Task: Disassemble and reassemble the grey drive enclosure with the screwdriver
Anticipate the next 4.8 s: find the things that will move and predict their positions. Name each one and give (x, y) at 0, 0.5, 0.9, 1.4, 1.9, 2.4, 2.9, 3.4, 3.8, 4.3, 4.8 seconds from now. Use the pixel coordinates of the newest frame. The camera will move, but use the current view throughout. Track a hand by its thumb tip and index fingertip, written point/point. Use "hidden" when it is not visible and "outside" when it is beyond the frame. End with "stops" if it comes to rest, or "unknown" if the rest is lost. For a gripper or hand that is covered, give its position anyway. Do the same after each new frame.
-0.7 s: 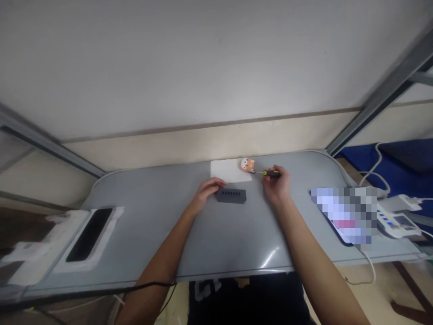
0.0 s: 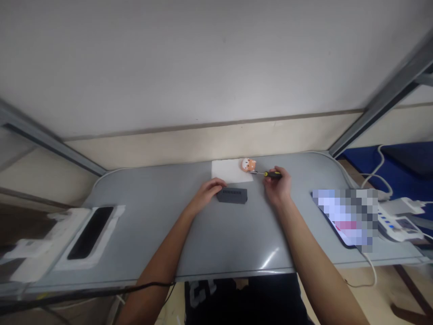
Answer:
black and yellow screwdriver: (271, 174) (270, 183) (269, 194) (267, 195) (266, 194) (250, 199) (266, 193) (247, 199) (246, 198) (248, 199) (231, 218)
small black screw: hidden hidden hidden hidden (228, 210) (228, 210) (228, 210) (229, 212) (227, 211) (217, 243) (216, 240)
left hand: (222, 187)/(226, 187) (228, 188)/(227, 182) (230, 192)/(232, 184) (232, 193)/(235, 185) (231, 193)/(235, 186) (231, 193)/(235, 187) (231, 193)/(235, 187) (231, 193)/(235, 188) (231, 193)/(235, 188) (224, 185)/(231, 191) (222, 184)/(229, 190)

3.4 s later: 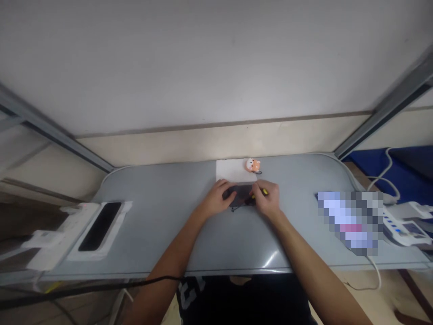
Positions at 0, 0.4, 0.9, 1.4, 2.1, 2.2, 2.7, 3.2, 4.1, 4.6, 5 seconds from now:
black and yellow screwdriver: (252, 199) (251, 198) (253, 199) (236, 216) (258, 182) (256, 183) (260, 179) (260, 180) (261, 189) (260, 192) (251, 203)
grey drive enclosure body: (241, 195) (241, 196) (241, 195) (241, 192) (242, 195) (242, 195) (242, 195) (242, 195) (227, 207) stops
small black screw: (233, 210) (232, 210) (221, 241) (220, 237) hidden hidden hidden hidden (226, 176) stops
left hand: (235, 193)/(239, 187) (235, 192)/(239, 187) (229, 184)/(235, 190) (227, 182)/(234, 189) (233, 189)/(233, 188) (232, 187)/(231, 188) (226, 172)/(226, 175) (226, 175)/(225, 173) (231, 192)/(233, 189) (233, 194)/(234, 189) (233, 196)/(233, 189)
right hand: (255, 184)/(254, 197) (255, 184)/(253, 196) (255, 183)/(253, 196) (233, 200)/(234, 215) (267, 172)/(259, 179) (267, 172)/(258, 179) (270, 171)/(261, 176) (271, 171)/(262, 176) (269, 175)/(263, 186) (266, 176)/(262, 189) (250, 186)/(252, 201)

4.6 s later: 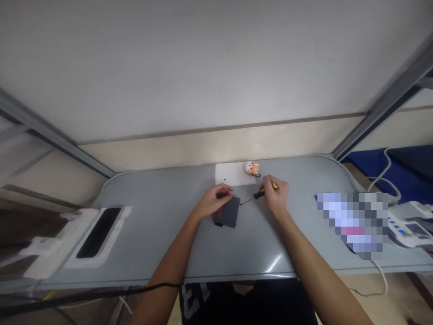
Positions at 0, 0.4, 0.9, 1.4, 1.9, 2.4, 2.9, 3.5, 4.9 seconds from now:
black and yellow screwdriver: (260, 194) (251, 206) (263, 190) (258, 186) (257, 183) stops
left hand: (233, 197)/(233, 192) (233, 199)/(233, 192) (234, 203)/(237, 194) (234, 195)/(234, 198) (224, 178)/(224, 181) (223, 174)/(224, 175) stops
right hand: (265, 178)/(262, 191) (249, 188)/(251, 203) (270, 176)/(265, 187) (268, 173)/(261, 182) (268, 173)/(260, 180) stops

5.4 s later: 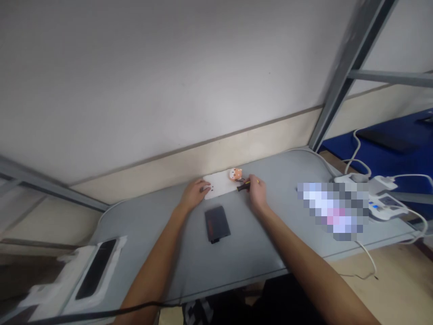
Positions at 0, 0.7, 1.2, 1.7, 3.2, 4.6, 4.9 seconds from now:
black and yellow screwdriver: (243, 187) (243, 186) (243, 186) (243, 186) (244, 191) (257, 194) (256, 194)
grey drive enclosure body: (217, 223) (217, 223) (217, 223) (217, 223) (218, 224) (228, 212) (229, 212)
left hand: (210, 188)/(211, 187) (209, 189)/(211, 191) (207, 191)/(209, 192) (208, 190)/(210, 192) (219, 234)/(216, 207) (227, 226)/(222, 203) (227, 226)/(223, 203)
right hand: (250, 177)/(244, 183) (250, 177)/(244, 183) (250, 177)/(244, 183) (250, 177)/(244, 183) (251, 176)/(246, 186) (258, 179)/(257, 191) (259, 178)/(257, 191)

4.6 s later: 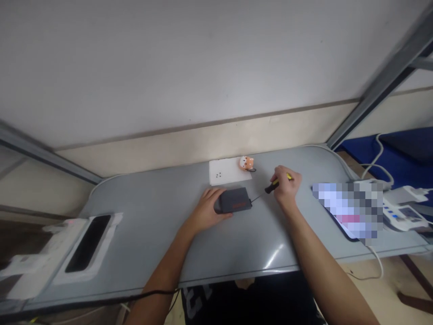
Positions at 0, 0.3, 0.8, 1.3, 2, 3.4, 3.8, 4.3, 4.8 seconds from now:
black and yellow screwdriver: (272, 187) (272, 187) (266, 188) (255, 196) (248, 200) (282, 181) (283, 179) (268, 185) (277, 183)
grey drive enclosure body: (233, 200) (234, 201) (235, 201) (233, 201) (230, 202) (240, 200) (243, 195) (235, 198) (235, 198)
grey enclosure cover with red logo: hidden hidden hidden (235, 201) (239, 200) (270, 191) stops
green circuit board: hidden hidden hidden hidden (225, 203) (243, 198) (247, 196) (227, 181) (244, 213)
left hand: (231, 214)/(229, 191) (231, 214)/(229, 191) (232, 215)/(229, 191) (233, 218)/(230, 189) (233, 217)/(231, 190) (240, 205)/(240, 191) (251, 203)/(254, 182) (232, 187)/(228, 167) (247, 225)/(253, 200)
right hand: (276, 170)/(272, 184) (278, 170)/(273, 183) (270, 172)/(266, 185) (262, 182)/(255, 196) (247, 187)/(248, 201) (290, 167)/(282, 178) (294, 166)/(284, 176) (277, 168)/(272, 182) (281, 167)/(281, 181)

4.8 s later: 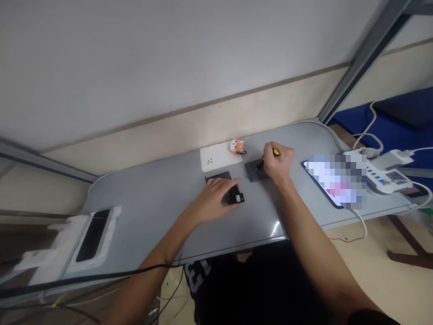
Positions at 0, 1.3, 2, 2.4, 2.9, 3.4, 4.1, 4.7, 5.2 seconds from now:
black and yellow screwdriver: (264, 162) (236, 177) (256, 174) (260, 168) (265, 164) (249, 174) (256, 167) (257, 164) (254, 162)
green circuit board: (233, 195) (234, 205) (236, 205) (233, 198) (226, 185) (226, 186) (233, 192) (235, 201) (234, 201)
left hand: (238, 205)/(242, 182) (208, 186)/(212, 180) (231, 209)/(231, 199) (226, 199)/(225, 193) (219, 191)/(219, 193) (216, 192)/(217, 193) (220, 202)/(226, 200) (225, 202)/(228, 200) (234, 182)/(232, 181)
right hand: (267, 146)/(268, 160) (238, 158)/(238, 173) (254, 155)/(256, 170) (266, 146)/(263, 163) (271, 142)/(267, 158) (247, 156)/(249, 169) (258, 149)/(257, 163) (263, 145)/(260, 158) (260, 145)/(255, 157)

